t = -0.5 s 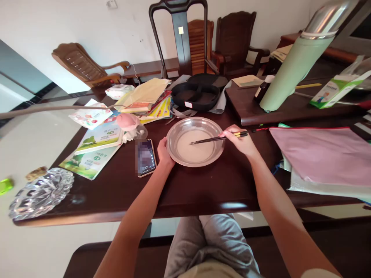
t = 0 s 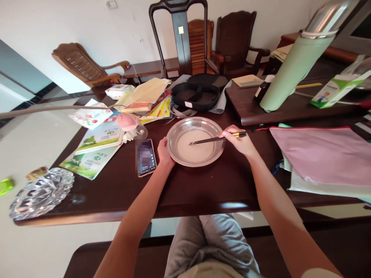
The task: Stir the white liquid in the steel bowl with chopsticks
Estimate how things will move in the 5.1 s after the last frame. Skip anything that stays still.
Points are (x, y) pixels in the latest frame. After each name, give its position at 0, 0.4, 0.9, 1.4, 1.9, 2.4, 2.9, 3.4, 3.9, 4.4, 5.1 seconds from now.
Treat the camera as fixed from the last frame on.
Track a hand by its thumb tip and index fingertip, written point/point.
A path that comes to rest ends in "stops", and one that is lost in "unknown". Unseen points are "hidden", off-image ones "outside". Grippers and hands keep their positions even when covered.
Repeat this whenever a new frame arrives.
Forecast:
black chopsticks with gold bands: (219, 139) (217, 141) (216, 140) (216, 140) (217, 140) (219, 138) (224, 136) (233, 136) (233, 136) (234, 136) (218, 141)
right hand: (222, 133)/(219, 138) (222, 134)/(220, 141) (221, 134)/(218, 140) (220, 135)/(218, 140) (222, 135)/(220, 139) (224, 132)/(221, 136) (228, 128)/(224, 135) (233, 125)/(229, 135) (237, 123)/(232, 134) (238, 122)/(234, 134) (223, 133)/(220, 139)

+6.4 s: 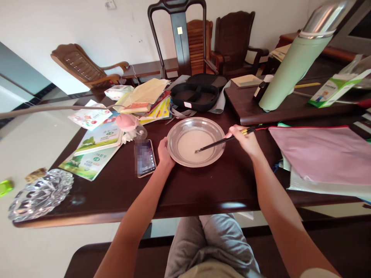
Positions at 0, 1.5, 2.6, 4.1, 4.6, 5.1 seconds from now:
black chopsticks with gold bands: (225, 141) (216, 140) (225, 135) (231, 136) stops
right hand: (229, 127)/(226, 138) (222, 133)/(219, 140) (229, 126)/(225, 134) (235, 123)/(230, 135) stops

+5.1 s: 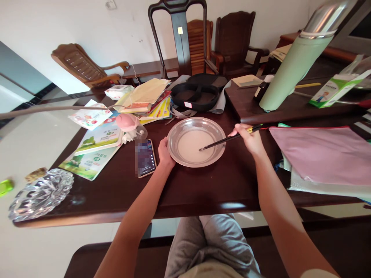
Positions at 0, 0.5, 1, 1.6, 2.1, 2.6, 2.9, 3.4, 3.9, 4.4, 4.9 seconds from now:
black chopsticks with gold bands: (231, 137) (227, 141) (227, 141) (219, 141) (219, 140) (219, 139) (230, 140) (228, 141) (224, 141) (221, 142) (219, 142)
right hand: (234, 124)/(231, 136) (230, 127)/(228, 138) (230, 127)/(227, 138) (223, 133)/(221, 140) (223, 132)/(220, 139) (223, 132)/(220, 138) (233, 125)/(229, 137) (231, 127)/(228, 138) (227, 130)/(225, 139) (225, 131)/(223, 140) (223, 133)/(222, 141)

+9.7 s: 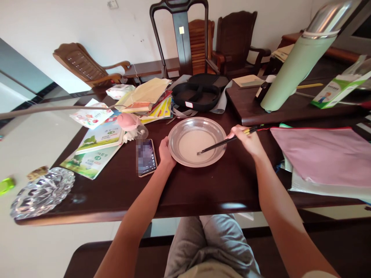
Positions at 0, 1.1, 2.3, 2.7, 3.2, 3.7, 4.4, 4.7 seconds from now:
black chopsticks with gold bands: (228, 141) (217, 141) (233, 136) (223, 137) (223, 137) (223, 137) (231, 138) (222, 137)
right hand: (231, 128)/(229, 138) (221, 134)/(219, 140) (236, 124)/(232, 134) (228, 128)/(224, 135) (227, 129)/(224, 136) (227, 128)/(224, 135) (235, 125)/(231, 137) (226, 130)/(223, 136)

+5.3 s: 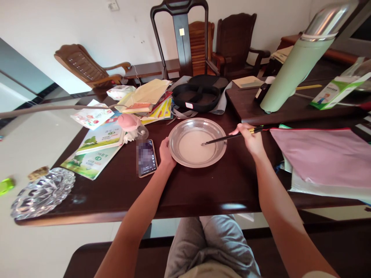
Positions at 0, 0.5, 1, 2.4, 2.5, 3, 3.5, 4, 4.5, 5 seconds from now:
black chopsticks with gold bands: (232, 137) (233, 137) (231, 138) (231, 139) (225, 142) (221, 142) (217, 141) (218, 141) (220, 138) (228, 136)
right hand: (237, 125)/(232, 135) (237, 124)/(232, 136) (235, 125)/(230, 137) (236, 125)/(232, 137) (228, 130)/(226, 140) (226, 131)/(222, 140) (222, 134)/(219, 141) (222, 133)/(220, 140) (225, 131)/(221, 137) (232, 126)/(229, 134)

